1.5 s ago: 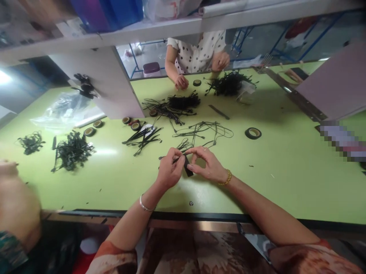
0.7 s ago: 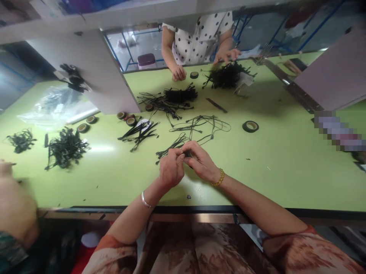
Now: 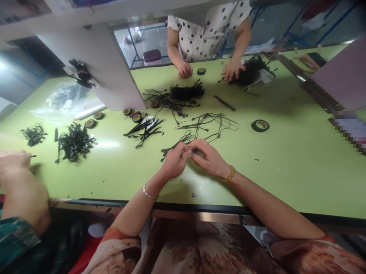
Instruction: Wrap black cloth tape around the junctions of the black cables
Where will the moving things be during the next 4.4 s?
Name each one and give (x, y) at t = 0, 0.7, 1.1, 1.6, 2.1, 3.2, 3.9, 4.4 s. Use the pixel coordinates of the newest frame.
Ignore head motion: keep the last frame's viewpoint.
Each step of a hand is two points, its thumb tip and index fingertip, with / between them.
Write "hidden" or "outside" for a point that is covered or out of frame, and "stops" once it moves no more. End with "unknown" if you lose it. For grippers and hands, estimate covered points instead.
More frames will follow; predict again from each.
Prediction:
black cloth tape roll: (197, 153) (197, 155) (196, 155) (198, 157) (199, 156) (199, 163) stops
left hand: (189, 152)/(186, 155) (188, 151)/(187, 157) (187, 151)/(186, 158) (189, 153)/(185, 159) (200, 161)/(196, 167) (193, 155)/(187, 161) (188, 155)/(183, 164) (188, 158)/(180, 164)
right hand: (190, 154)/(188, 153) (188, 156)/(186, 154) (189, 156)/(187, 155) (190, 156)/(189, 156) (192, 154)/(191, 155) (192, 148)/(198, 154) (193, 150)/(192, 151) (192, 156)/(196, 160)

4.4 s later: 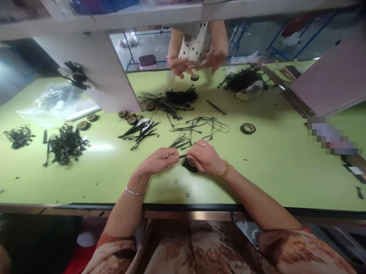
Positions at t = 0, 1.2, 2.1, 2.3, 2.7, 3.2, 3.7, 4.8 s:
black cloth tape roll: (191, 164) (188, 165) (189, 165) (189, 165) (192, 162) (192, 163) (195, 162) (184, 148)
folded black cable: (182, 156) (172, 146) (142, 135) (140, 133) (140, 142) stops
folded black cable: hidden hidden hidden hidden (175, 146) (169, 149) (189, 147) (179, 146)
left hand: (183, 158)/(175, 165) (181, 146)/(178, 150) (150, 138)/(151, 140) (139, 138)/(136, 132) (170, 153)/(169, 151) (168, 146)/(166, 145) (183, 159)/(184, 158) (178, 151)/(175, 146)
right hand: (186, 156)/(190, 161) (181, 155)/(185, 164) (183, 155)/(186, 160) (184, 155)/(186, 159) (187, 149)/(189, 153) (188, 147)/(188, 144) (190, 143)/(189, 145) (188, 154)/(184, 148)

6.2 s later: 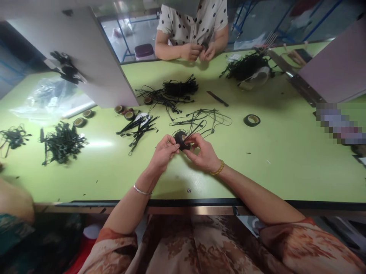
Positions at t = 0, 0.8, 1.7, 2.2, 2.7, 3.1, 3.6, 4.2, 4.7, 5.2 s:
black cloth tape roll: (182, 140) (184, 139) (186, 138) (184, 143) (193, 140) (191, 140) (192, 141) (181, 144) (182, 145) (187, 143)
folded black cable: (184, 139) (185, 138) (188, 139) (187, 140) (197, 153) (193, 153) (184, 148) (171, 139) (178, 140) (193, 154)
left hand: (181, 145)/(173, 144) (180, 145)/(177, 144) (181, 146)/(181, 148) (180, 147)/(182, 149) (189, 155)/(186, 160) (187, 153)/(182, 158) (178, 148)/(179, 151) (171, 139)/(167, 143) (176, 144)/(176, 150) (187, 156)/(185, 160)
right hand: (184, 151)/(185, 141) (185, 149)/(186, 139) (186, 148)/(186, 138) (193, 134)/(188, 133) (201, 144)/(195, 129) (197, 146)/(195, 128) (194, 148)/(196, 131) (189, 150)/(183, 141) (195, 127)/(182, 134) (192, 143)/(189, 133)

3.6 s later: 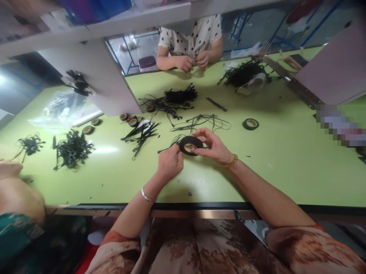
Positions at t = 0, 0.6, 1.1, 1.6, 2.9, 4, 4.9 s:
black cloth tape roll: (191, 145) (181, 148) (182, 150) (187, 147) (183, 151) (188, 157) (194, 147)
folded black cable: (184, 152) (171, 144) (178, 145) (193, 158) (174, 145) (192, 157) (188, 158)
left hand: (179, 152)/(180, 155) (172, 144)/(168, 148) (176, 149)/(176, 154) (187, 160)/(186, 164) (172, 149)/(175, 149) (187, 159)/(188, 164) (186, 159)/(182, 165)
right hand: (193, 152)/(195, 136) (189, 154)/(183, 145) (194, 132)/(182, 139) (191, 147)/(188, 138) (191, 156)/(183, 150) (195, 140)/(184, 146) (201, 154)/(195, 140)

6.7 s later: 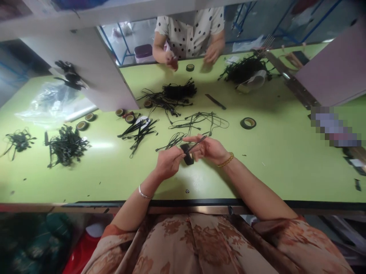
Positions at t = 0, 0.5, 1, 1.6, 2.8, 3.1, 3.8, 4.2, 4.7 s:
black cloth tape roll: (187, 154) (189, 144) (189, 146) (187, 148) (185, 154) (189, 151) (191, 147) (189, 148) (183, 151)
folded black cable: (186, 152) (190, 157) (185, 156) (176, 146) (188, 147) (193, 156) (182, 152) (176, 146) (180, 147)
left hand: (182, 154)/(182, 158) (188, 159)/(183, 162) (185, 156)/(180, 163) (178, 152)/(178, 152) (180, 154)/(181, 157) (187, 161)/(185, 165) (180, 153)/(179, 157) (178, 147)/(174, 151) (178, 148)/(178, 155)
right hand: (196, 135)/(184, 142) (199, 140)/(196, 138) (191, 156)/(193, 140) (193, 154)/(189, 145) (191, 139)/(181, 142) (193, 142)/(189, 142) (194, 152)/(197, 140) (193, 154)/(193, 144) (193, 138)/(182, 140)

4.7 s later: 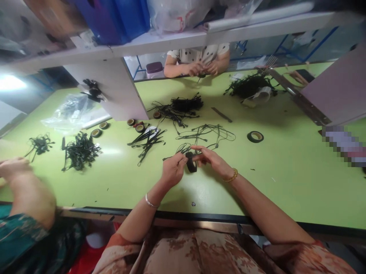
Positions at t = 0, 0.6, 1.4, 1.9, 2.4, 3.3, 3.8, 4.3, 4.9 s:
black cloth tape roll: (191, 162) (197, 155) (192, 161) (194, 162) (192, 157) (200, 156) (196, 161) (193, 161) (199, 154)
folded black cable: (188, 158) (193, 167) (183, 158) (185, 155) (193, 162) (187, 159) (186, 154) (191, 163) (191, 165)
left hand: (185, 159)/(185, 165) (194, 166)/(191, 169) (185, 154)/(183, 159) (186, 155)/(181, 161) (191, 163)/(189, 169) (189, 160)/(187, 165) (188, 156)/(183, 162) (190, 162)/(189, 167) (191, 165)/(188, 171)
right hand: (201, 149)/(190, 151) (200, 158)/(203, 148) (195, 168)/(195, 156) (191, 171)/(190, 150) (207, 142)/(196, 139) (204, 163)/(204, 147) (198, 168)/(195, 154) (205, 147)/(192, 146) (204, 155)/(208, 147)

